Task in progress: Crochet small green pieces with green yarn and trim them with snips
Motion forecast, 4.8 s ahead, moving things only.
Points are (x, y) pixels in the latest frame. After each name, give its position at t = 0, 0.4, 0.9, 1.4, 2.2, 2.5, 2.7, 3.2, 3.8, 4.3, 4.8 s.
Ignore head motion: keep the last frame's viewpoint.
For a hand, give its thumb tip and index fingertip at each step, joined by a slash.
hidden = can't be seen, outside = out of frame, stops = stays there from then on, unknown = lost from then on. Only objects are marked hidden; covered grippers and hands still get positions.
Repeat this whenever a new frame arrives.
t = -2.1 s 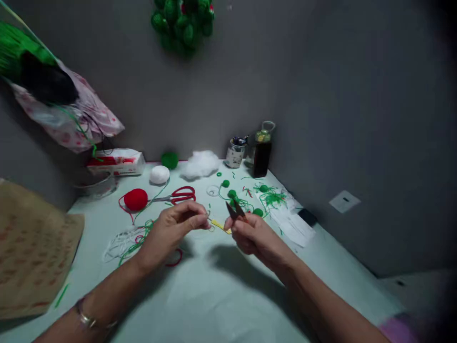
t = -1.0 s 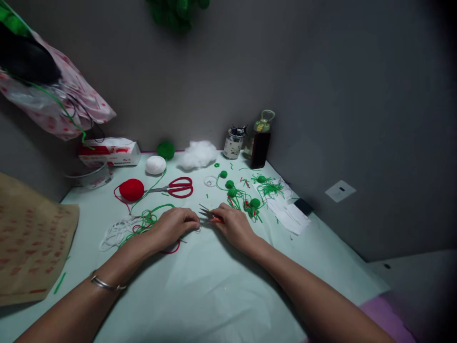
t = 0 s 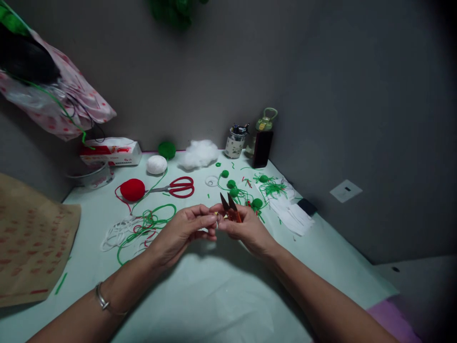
orange-handled thread snips: (232, 211) (233, 211) (235, 211) (235, 212) (238, 204) (239, 203) (236, 202) (220, 213) (221, 217) (223, 225) (227, 234)
small silver wire coil: (217, 222) (221, 226) hidden hidden (222, 220) (220, 217) (213, 207) (210, 209) (210, 211) (209, 213) (211, 217)
left hand: (220, 216)/(215, 222) (224, 224)/(221, 228) (229, 228)/(222, 232) (231, 231)/(224, 235) (226, 220)/(222, 223) (222, 215)/(219, 219) (215, 206)/(213, 211) (210, 207)/(209, 211) (210, 210)/(210, 216) (208, 212)/(210, 219) (208, 220)/(214, 226)
right hand: (216, 224)/(211, 210) (218, 227)/(212, 218) (221, 230)/(215, 225) (222, 232)/(216, 228) (221, 216)/(223, 218) (220, 213)/(223, 216) (237, 196)/(220, 202) (219, 218)/(211, 218) (222, 218)/(212, 228) (223, 217)/(214, 235) (225, 222)/(219, 245)

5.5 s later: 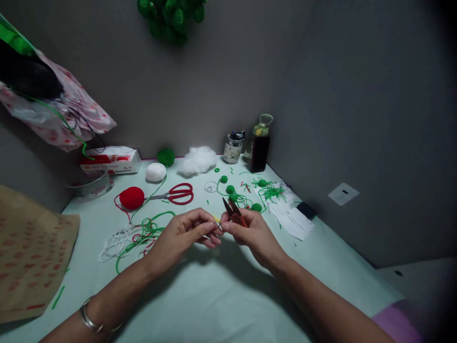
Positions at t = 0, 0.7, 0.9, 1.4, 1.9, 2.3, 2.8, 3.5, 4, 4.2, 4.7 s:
orange-handled thread snips: (235, 214) (230, 215) (231, 214) (227, 216) (232, 225) (227, 235) (230, 237) (229, 233) (231, 221) (234, 220) (232, 229)
small silver wire coil: (219, 226) (218, 227) (216, 224) (212, 216) (220, 227) hidden hidden hidden (219, 226) stops
left hand: (218, 222)/(219, 230) (218, 230)/(216, 222) (216, 227)/(217, 223) (213, 217)/(212, 210) (220, 225)/(215, 208) (221, 229)/(225, 228) (222, 230)/(228, 231) (223, 234)/(229, 232) (223, 226)/(226, 227) (221, 222)/(220, 223) (217, 223)/(212, 222)
right hand: (219, 224)/(221, 227) (217, 226)/(221, 230) (219, 222)/(220, 230) (227, 213)/(216, 226) (218, 232)/(217, 223) (227, 230)/(210, 221) (224, 232)/(211, 229) (222, 235)/(212, 234) (217, 226)/(216, 227) (218, 224)/(217, 225) (218, 234)/(212, 218)

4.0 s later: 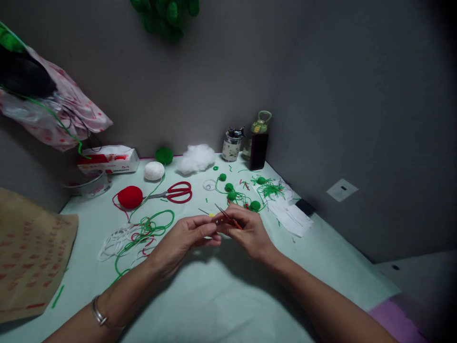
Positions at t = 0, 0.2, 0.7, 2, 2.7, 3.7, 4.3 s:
orange-handled thread snips: (229, 218) (232, 218) (229, 226) (218, 221) (218, 222) (230, 208) (229, 227)
small silver wire coil: (217, 224) (218, 223) (215, 224) (206, 215) (205, 215) (203, 211) (215, 223)
left hand: (221, 223)/(224, 225) (219, 220)/(218, 220) (215, 220)/(210, 220) (208, 213)/(206, 215) (208, 214)/(206, 217) (205, 208)/(201, 209) (218, 221)/(215, 226)
right hand: (215, 224)/(214, 225) (215, 222)/(215, 223) (215, 231)/(210, 215) (219, 220)/(211, 231) (219, 221)/(212, 233) (222, 215)/(216, 216) (218, 225)/(218, 224)

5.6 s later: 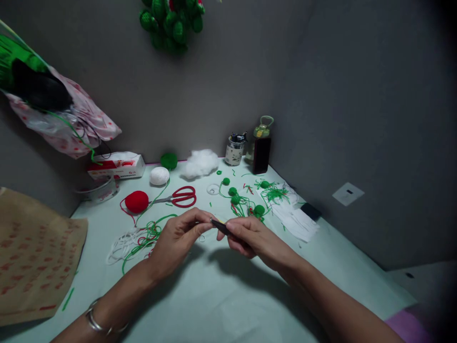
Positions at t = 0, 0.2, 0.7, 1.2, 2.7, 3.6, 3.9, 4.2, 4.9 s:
orange-handled thread snips: (226, 230) (226, 234) (206, 235) (203, 245) (212, 241) (210, 247) stops
small silver wire coil: (212, 222) (212, 224) (196, 204) hidden (218, 186) hidden hidden hidden hidden
left hand: (211, 222)/(213, 228) (209, 225)/(212, 233) (198, 205)/(195, 203) unknown
right hand: (226, 221)/(219, 242) (224, 224)/(218, 246) (203, 241)/(199, 232) (208, 244)/(203, 246) (211, 250)/(206, 249) stops

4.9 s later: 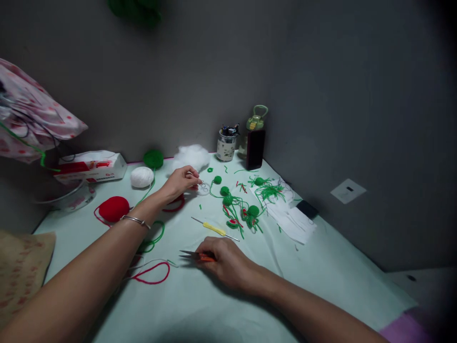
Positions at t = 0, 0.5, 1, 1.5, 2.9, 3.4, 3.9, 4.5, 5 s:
orange-handled thread snips: (199, 256) (199, 256) (218, 222) (199, 267) (198, 252) stops
yellow crochet hook: (214, 229) (214, 229) (214, 229) (214, 229) (214, 229) (208, 240) (203, 276) (152, 236) (202, 170)
long green yarn strand: (154, 236) (154, 236) (154, 236) (154, 236) (154, 236) (154, 236) (154, 236) (129, 247) (182, 184)
left hand: (203, 176)/(203, 173) (204, 179)/(204, 176) (205, 232)/(203, 232) (185, 310)/(174, 295) (182, 325)/(177, 310) (177, 324)/(176, 300) (180, 312)/(177, 296) (154, 292)/(156, 292) (106, 274)/(103, 282)
right hand: (199, 266)/(194, 265) (201, 266)/(194, 266) (202, 241)/(204, 231) (175, 309)/(189, 298) (191, 298)/(192, 305) (217, 258)/(208, 256) (177, 311)/(191, 317) (135, 248)/(139, 233) (165, 175)/(179, 182)

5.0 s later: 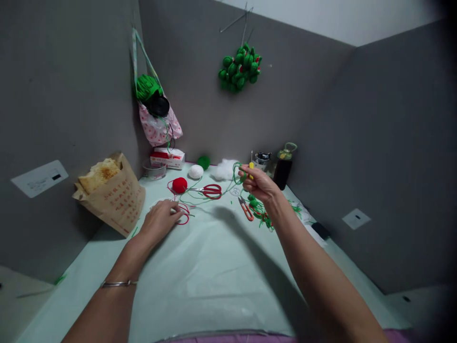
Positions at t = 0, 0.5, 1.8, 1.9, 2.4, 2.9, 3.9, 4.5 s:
yellow crochet hook: (251, 170) (239, 172) (227, 218) (241, 216) (252, 225) (246, 211) (240, 213) (236, 214)
long green yarn strand: (239, 174) (222, 183) (204, 202) (216, 212) (219, 214) (210, 201) stops
left hand: (184, 212)/(181, 215) (219, 190)/(218, 181) (202, 189)/(201, 197) (212, 199)/(207, 202) (226, 203)/(236, 217) (224, 212)/(226, 211) (228, 219)/(225, 208) (230, 225)/(227, 212)
right hand: (238, 164)/(241, 171) (225, 171)/(229, 174) (208, 224)/(210, 231) (225, 218)/(222, 227) (235, 228)/(233, 238) (235, 212)/(234, 221) (235, 219)/(237, 212) (231, 217)/(231, 210)

